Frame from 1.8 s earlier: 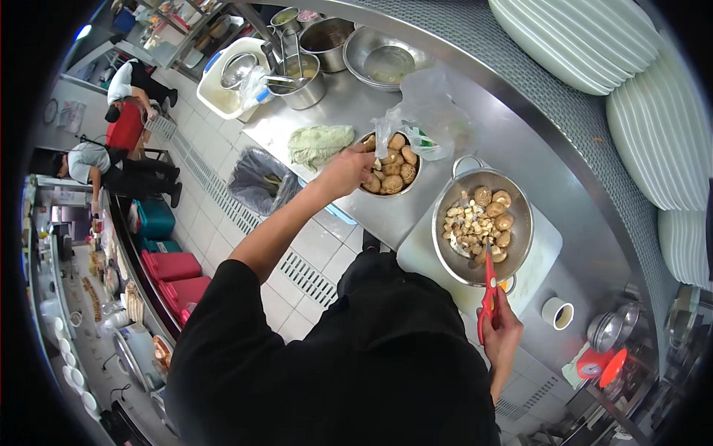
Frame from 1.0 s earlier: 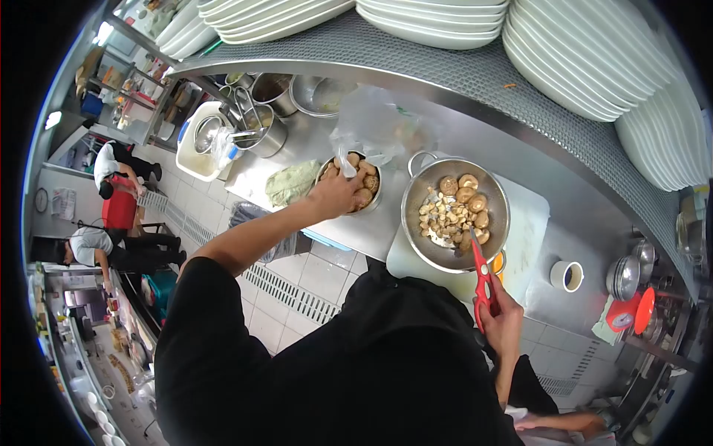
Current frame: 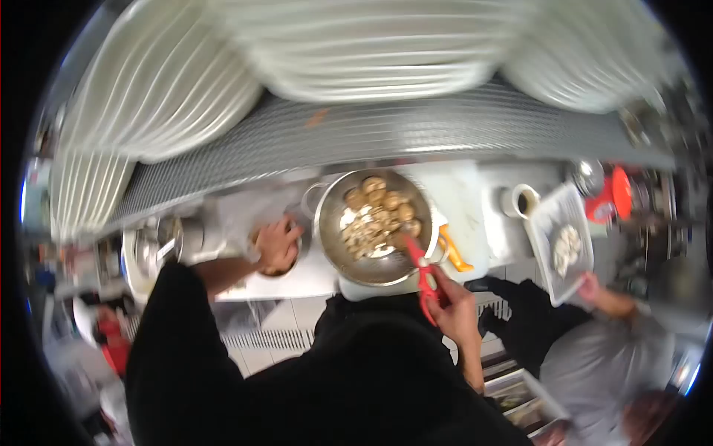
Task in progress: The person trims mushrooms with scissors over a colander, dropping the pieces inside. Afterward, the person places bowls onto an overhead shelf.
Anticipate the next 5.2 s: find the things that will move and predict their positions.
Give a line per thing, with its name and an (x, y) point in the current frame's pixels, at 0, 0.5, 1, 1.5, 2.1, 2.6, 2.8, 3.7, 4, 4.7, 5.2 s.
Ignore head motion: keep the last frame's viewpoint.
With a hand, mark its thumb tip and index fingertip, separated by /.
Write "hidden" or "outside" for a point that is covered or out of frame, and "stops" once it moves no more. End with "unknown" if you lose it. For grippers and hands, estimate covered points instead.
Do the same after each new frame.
red-handled scissors: (424, 274) (423, 277) (420, 281) (465, 260) (431, 275) (415, 287) (410, 288) (408, 288) (420, 280) (421, 265) (458, 264)
brown mushroom: (404, 241) (404, 241) (404, 241) (404, 241) (378, 241) (370, 255) (364, 254) (336, 257) (248, 258) hidden hidden
left hand: (293, 249)/(298, 231) (280, 246)/(286, 233) (277, 243)/(279, 228) (360, 245)/(360, 235) (375, 243)/(374, 237) (373, 260)/(370, 247) (375, 260)/(367, 248) (338, 264)/(328, 251) (260, 261)/(244, 258) (276, 263)/(274, 256) (399, 241)/(396, 224)
right hand: (426, 300)/(434, 265) (424, 305)/(432, 272) (423, 310)/(432, 275) (467, 287)/(477, 256) (444, 299)/(440, 266) (427, 308)/(421, 274) (424, 308)/(416, 276) (427, 307)/(415, 277) (428, 297)/(423, 270) (435, 288)/(433, 256) (461, 290)/(471, 259)

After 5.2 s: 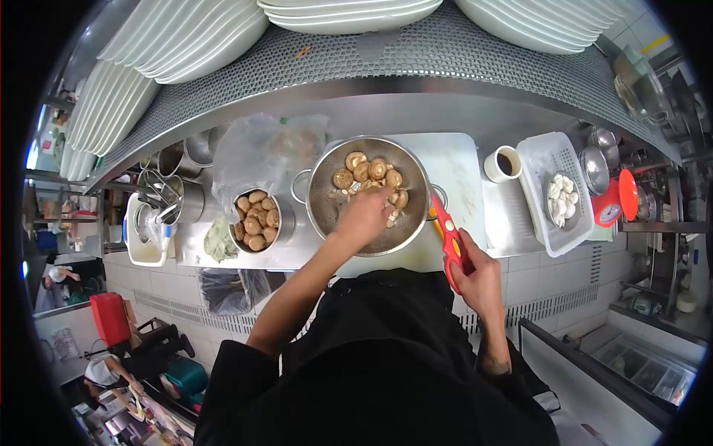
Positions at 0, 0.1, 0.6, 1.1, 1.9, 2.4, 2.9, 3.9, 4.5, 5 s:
red-handled scissors: (449, 234) (449, 237) (425, 239) (388, 248) (394, 246) (386, 253) (421, 239) (424, 242) (427, 243) (419, 241)
brown mushroom: (400, 198) (401, 197) (365, 182) (337, 188) (356, 203) (354, 217) (293, 216) (239, 233) hidden hidden
brown mushroom: (378, 169) (378, 169) (378, 169) (378, 169) (378, 169) (378, 169) (378, 169) (378, 169) (378, 169) (361, 186)
left hand: (390, 210)/(389, 193) (401, 210)/(399, 192) (382, 210)/(363, 192) (339, 194)/(341, 200) (332, 199)/(354, 196) (332, 206)/(359, 212) (292, 216)/(282, 207) (248, 240)/(245, 238) (355, 180)/(360, 163) (366, 198)/(362, 169)
right hand: (451, 263)/(463, 230) (452, 268)/(465, 235) (429, 253)/(427, 233) (403, 265)/(395, 243) (406, 276)/(402, 232) (398, 278)/(392, 235) (424, 266)/(427, 229) (430, 267)/(435, 231) (432, 271)/(440, 234) (426, 270)/(433, 233)

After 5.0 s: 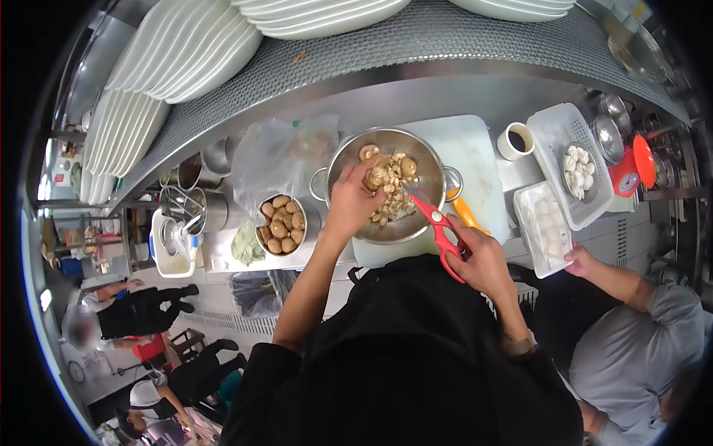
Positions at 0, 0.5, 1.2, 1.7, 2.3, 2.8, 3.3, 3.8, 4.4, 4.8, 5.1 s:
red-handled scissors: (438, 225) (416, 231) (409, 240) (430, 228) (437, 224) (454, 213) (447, 217) (426, 224) (420, 226) (446, 221) (440, 219)
brown mushroom: (377, 177) (371, 192) (368, 209) (319, 217) (275, 212) hidden hidden hidden hidden hidden hidden
brown mushroom: (409, 167) (409, 167) (409, 167) (409, 167) (409, 167) (417, 164) (396, 169) (385, 184) (389, 203) (282, 219) (276, 231)
left hand: (382, 188)/(374, 160) (374, 207)/(369, 181) (367, 219)/(366, 197) (326, 225)/(316, 208) (293, 213)/(288, 205) (402, 179)/(409, 169) (391, 175)/(400, 161) (373, 188)/(375, 184) (388, 208)/(385, 204) (283, 220)/(277, 211) (280, 236)/(271, 237)
right hand: (447, 254)/(451, 216) (431, 261)/(425, 220) (427, 266)/(418, 227) (440, 257)/(435, 221) (448, 249)/(447, 214) (466, 245)/(468, 210) (455, 247)/(457, 208) (438, 253)/(434, 212) (433, 254)/(428, 215) (451, 246)/(454, 213) (450, 243)/(450, 209)

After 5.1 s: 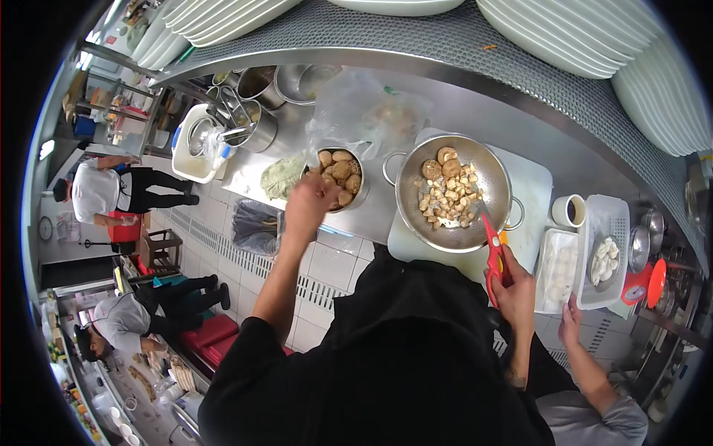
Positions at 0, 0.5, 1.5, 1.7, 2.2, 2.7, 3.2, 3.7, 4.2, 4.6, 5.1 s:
red-handled scissors: (494, 249) (490, 250) (492, 253) (495, 253) (478, 246) (464, 247) (472, 256) (462, 258) (480, 256) (488, 250) (482, 250)
brown mushroom: (431, 168) (431, 168) (431, 168) (435, 165) (451, 192) (437, 201) (419, 195) (419, 216) (369, 179) (327, 180) (331, 181)
left hand: (334, 190)/(323, 187) (340, 200)/(338, 188) (415, 173)/(412, 166) (438, 178)/(432, 168) (443, 188)/(450, 177) (435, 200)/(439, 190) (417, 172)/(419, 190) (441, 195)/(421, 216) (375, 160)/(375, 179) (337, 190)/(329, 176) (333, 190)/(331, 174)
right hand: (492, 274)/(506, 244) (488, 276)/(502, 247) (487, 280)/(503, 250) (490, 281)/(508, 250) (474, 282)/(493, 244) (463, 279)/(474, 244) (475, 288)/(485, 250) (474, 289)/(476, 250) (481, 285)/(489, 250) (489, 279)/(499, 246) (484, 280)/(494, 247)

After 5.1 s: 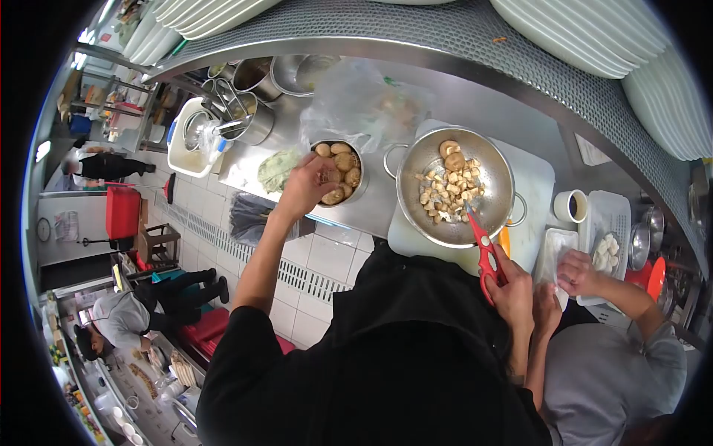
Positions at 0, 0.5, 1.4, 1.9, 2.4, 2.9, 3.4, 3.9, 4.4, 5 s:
red-handled scissors: (485, 246) (482, 246) (500, 242) (493, 242) (485, 243) (467, 248) (478, 256) (470, 250) (479, 240) (488, 250)
brown mushroom: (455, 161) (455, 161) (455, 161) (457, 173) (441, 185) (438, 197) (432, 178) (430, 205) (328, 167) hidden
left hand: (332, 184)/(331, 168) (332, 183)/(343, 170) (432, 166)/(444, 159) (453, 181)/(464, 160) (441, 199)/(447, 174) (438, 207)/(446, 190) (432, 182)/(434, 172) (425, 201)/(425, 194) (334, 160)/(329, 156) (356, 150)/(350, 147)
right hand: (487, 277)/(497, 243) (484, 275)/(494, 242) (497, 273)/(512, 241) (489, 273)/(506, 240) (483, 275)/(494, 240) (470, 278)/(479, 241) (470, 280)/(480, 247) (464, 280)/(473, 247) (474, 269)/(484, 242) (479, 274)/(492, 250)

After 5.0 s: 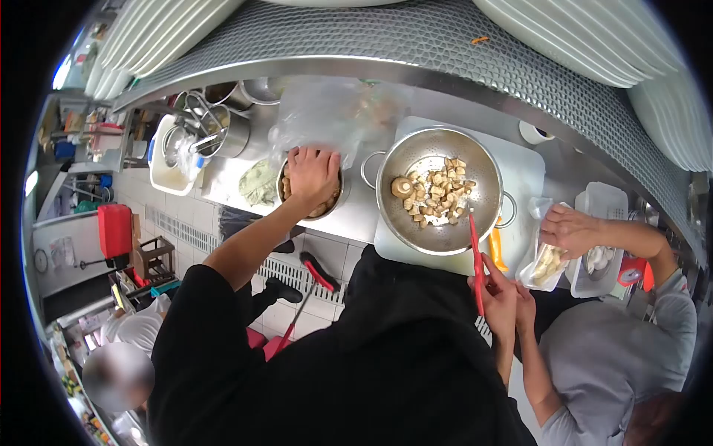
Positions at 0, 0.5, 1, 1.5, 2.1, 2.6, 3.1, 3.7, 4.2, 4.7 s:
red-handled scissors: (477, 256) (478, 250) (489, 249) (473, 244) (466, 257) (453, 261) (451, 263) (449, 261) (453, 262) (471, 255)
brown mushroom: (402, 187) (402, 187) (402, 187) (404, 187) (425, 194) (420, 205) (416, 203) (418, 210) (420, 204) (299, 193)
left hand: (334, 160)/(328, 156) (327, 157)/(322, 153) (295, 187)/(294, 185) (390, 197)/(394, 191) (432, 223)/(439, 190) (425, 232)/(431, 189) (418, 227)/(419, 195) (424, 232)/(423, 218) (424, 224)/(430, 207) (319, 207)/(300, 188)
right hand: (468, 282)/(481, 256) (473, 278)/(486, 247) (482, 277)/(496, 248) (470, 271)/(481, 242) (468, 290)/(480, 253) (455, 290)/(463, 254) (451, 291)/(463, 256) (451, 289)/(459, 254) (453, 289)/(464, 254) (468, 283)/(481, 248)

